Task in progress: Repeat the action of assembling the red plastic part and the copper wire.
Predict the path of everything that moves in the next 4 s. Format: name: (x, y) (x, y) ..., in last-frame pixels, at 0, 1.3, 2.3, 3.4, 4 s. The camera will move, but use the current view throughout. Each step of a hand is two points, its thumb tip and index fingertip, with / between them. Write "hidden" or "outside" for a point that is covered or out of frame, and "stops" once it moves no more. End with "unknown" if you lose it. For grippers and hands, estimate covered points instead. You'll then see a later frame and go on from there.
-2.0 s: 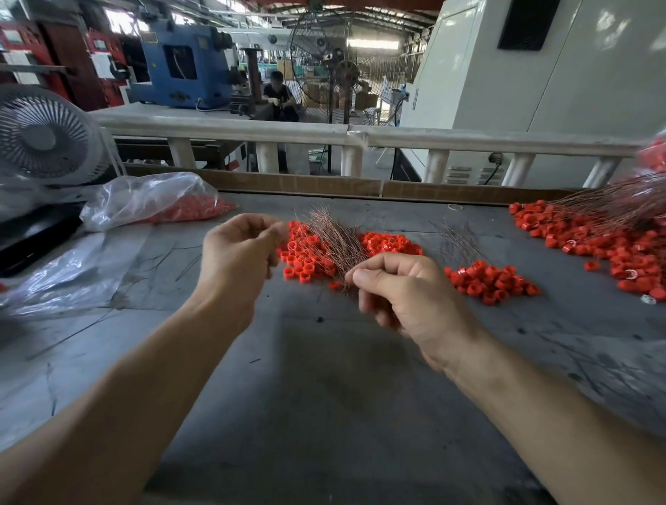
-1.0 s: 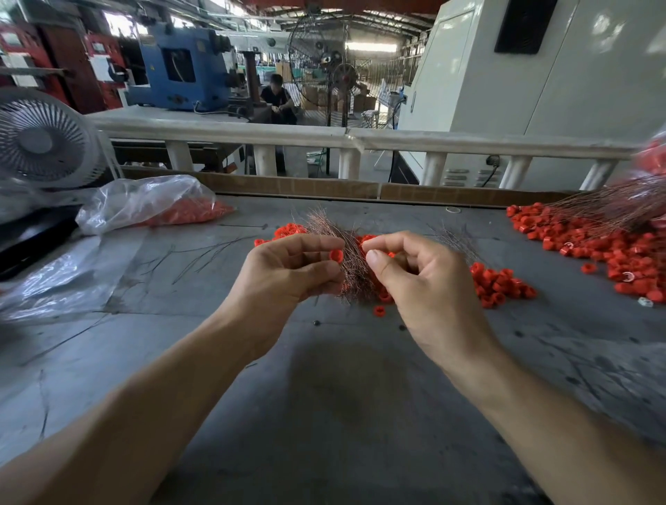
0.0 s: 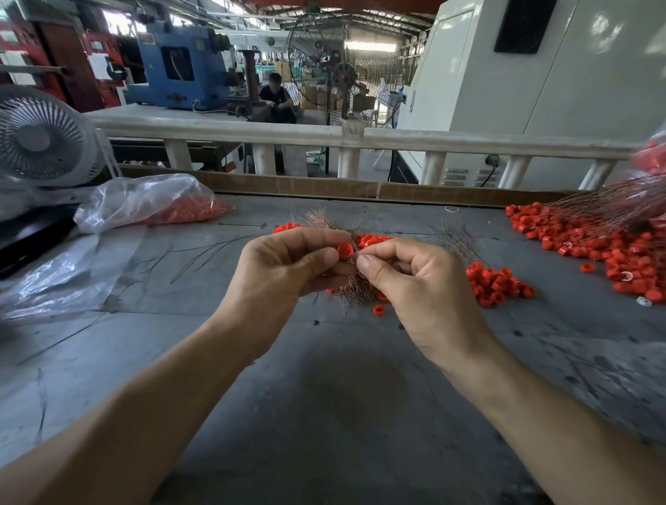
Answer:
thin copper wire: (356, 253) (350, 266) (359, 286) hidden hidden
small red plastic insert: (378, 310) hidden hidden (357, 255) hidden
left hand: (333, 258)/(346, 238) (326, 251)/(337, 244) (330, 252)/(338, 247) (347, 265)/(354, 254) (343, 252)/(358, 254)
right hand: (361, 256)/(354, 262) (372, 304)/(379, 304) (376, 303)/(388, 302) (363, 264)/(358, 255) (351, 261)/(352, 246)

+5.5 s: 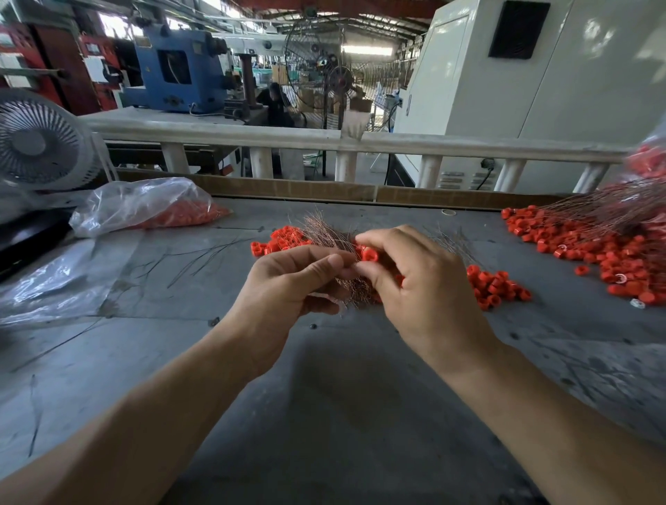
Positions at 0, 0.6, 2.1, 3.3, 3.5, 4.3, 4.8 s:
red plastic cap: (367, 254) (448, 248) hidden hidden hidden hidden hidden
left hand: (337, 263)/(349, 261) (308, 273)/(320, 271) (332, 300)/(326, 296) (320, 279)/(327, 274) (317, 272)/(322, 270) (355, 266)/(353, 269) (343, 265)/(347, 265)
right hand: (359, 264)/(360, 241) (427, 247)/(442, 245) (347, 298)/(338, 285) (342, 300)/(338, 282) (342, 297)/(340, 283) (358, 250)/(355, 246) (348, 269)/(342, 268)

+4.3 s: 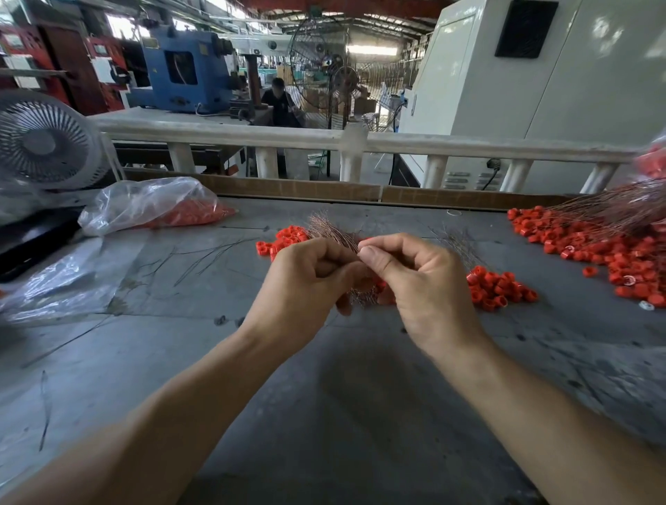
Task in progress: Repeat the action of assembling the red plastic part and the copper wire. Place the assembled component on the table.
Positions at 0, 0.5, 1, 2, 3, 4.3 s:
thin copper wire: (357, 253) (357, 262) (351, 275) (365, 269) (359, 264) (355, 270)
left hand: (361, 266)/(359, 269) (349, 264)/(353, 265) (325, 254)/(324, 262) (322, 283)/(320, 273) (345, 270)/(365, 251) (341, 260)/(352, 253)
right hand: (364, 249)/(361, 246) (354, 269)/(348, 267) (361, 273)/(360, 280) (372, 268)/(368, 273) (362, 264)/(359, 269) (363, 270)/(356, 259)

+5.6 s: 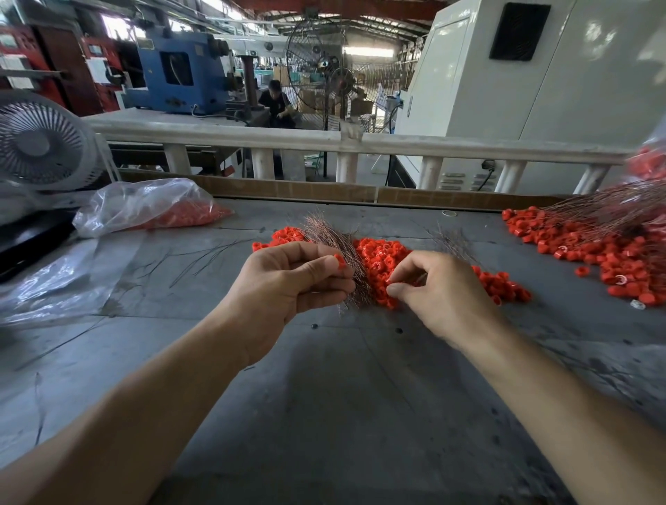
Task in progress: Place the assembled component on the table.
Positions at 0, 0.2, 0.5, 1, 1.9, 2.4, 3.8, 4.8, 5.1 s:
red plastic cap: (340, 260) (340, 260) (343, 261) (342, 255) (351, 263) (350, 256) (359, 263) (346, 277) (345, 277)
thin copper wire: (359, 312) (359, 313) (361, 313) hidden hidden hidden hidden (337, 260) (330, 261)
small red plastic insert: hidden (385, 268) (363, 271) (358, 262) (354, 263) hidden hidden hidden hidden
left hand: (333, 263)/(339, 258) (333, 263)/(339, 258) (337, 264)/(343, 260) (334, 259)/(340, 254) (346, 269)/(352, 264) (340, 261)/(354, 259) (341, 261)/(360, 264) (332, 250)/(349, 262) (329, 255)/(333, 257)
right hand: (387, 286)/(394, 286) (384, 267)/(385, 268) (366, 270)/(365, 266) (362, 267)/(354, 256) (361, 269)/(355, 262) (350, 270)/(348, 251) (357, 261)/(364, 260) (339, 284)/(340, 268) (339, 284)/(335, 267)

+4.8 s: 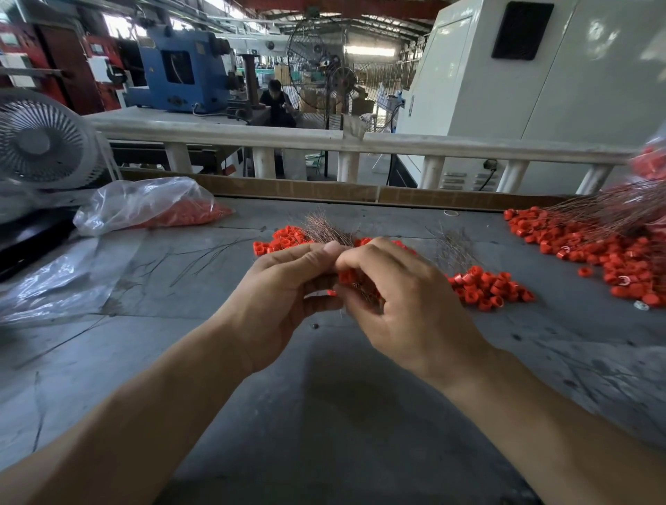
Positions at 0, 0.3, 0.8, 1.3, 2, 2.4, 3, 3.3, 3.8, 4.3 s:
red plastic cap: (347, 277) (346, 278) (343, 289) (339, 303) hidden hidden hidden hidden hidden hidden
thin copper wire: (338, 260) (331, 261) (326, 266) (314, 279) hidden hidden hidden hidden hidden hidden
thin copper wire: hidden hidden hidden hidden hidden hidden hidden hidden (349, 262) (376, 287)
left hand: (333, 250)/(349, 263) (330, 255)/(334, 257) (312, 249)/(314, 252) (285, 245)/(290, 248) (299, 264)/(306, 266) (312, 284)/(316, 283) (319, 277)/(325, 276) (298, 252)/(302, 249) (347, 270)/(351, 272) (273, 264)/(274, 269)
right hand: (340, 284)/(341, 268) (339, 284)/(336, 268) (342, 297)/(336, 286) (339, 308)/(332, 299) (463, 267)/(459, 264) (402, 269)/(401, 265) (362, 286)/(358, 278) (359, 285)/(356, 280) (355, 261)/(350, 253) (391, 253)/(384, 256)

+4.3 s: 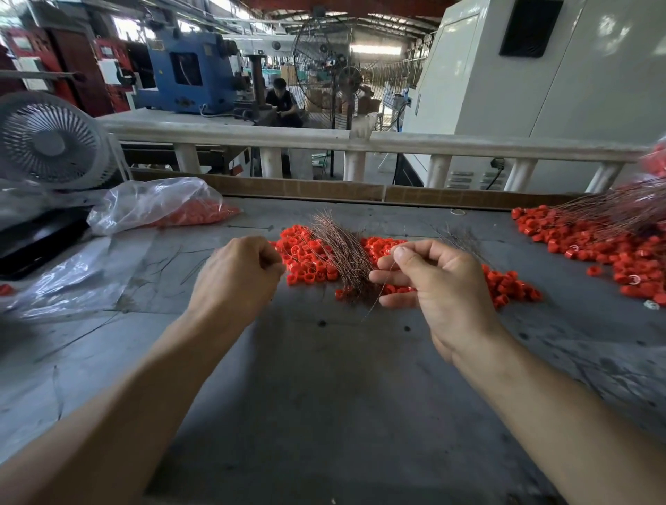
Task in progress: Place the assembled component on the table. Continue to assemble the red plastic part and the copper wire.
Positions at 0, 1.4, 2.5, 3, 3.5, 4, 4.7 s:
thin copper wire: (383, 285) (360, 260) (365, 264) (359, 268) (357, 270) (363, 303) (372, 324)
left hand: (280, 262)/(282, 267) (343, 269)/(353, 252) (349, 269)/(358, 253) (343, 263)/(354, 249) (339, 253)/(345, 245) (335, 253)/(342, 246) (353, 270)/(358, 261)
right hand: (397, 251)/(391, 254) (368, 264)/(362, 263) (367, 266)/(365, 270) (366, 269)/(359, 271) (370, 260)/(368, 259) (386, 297)/(403, 302) (370, 265)/(374, 256)

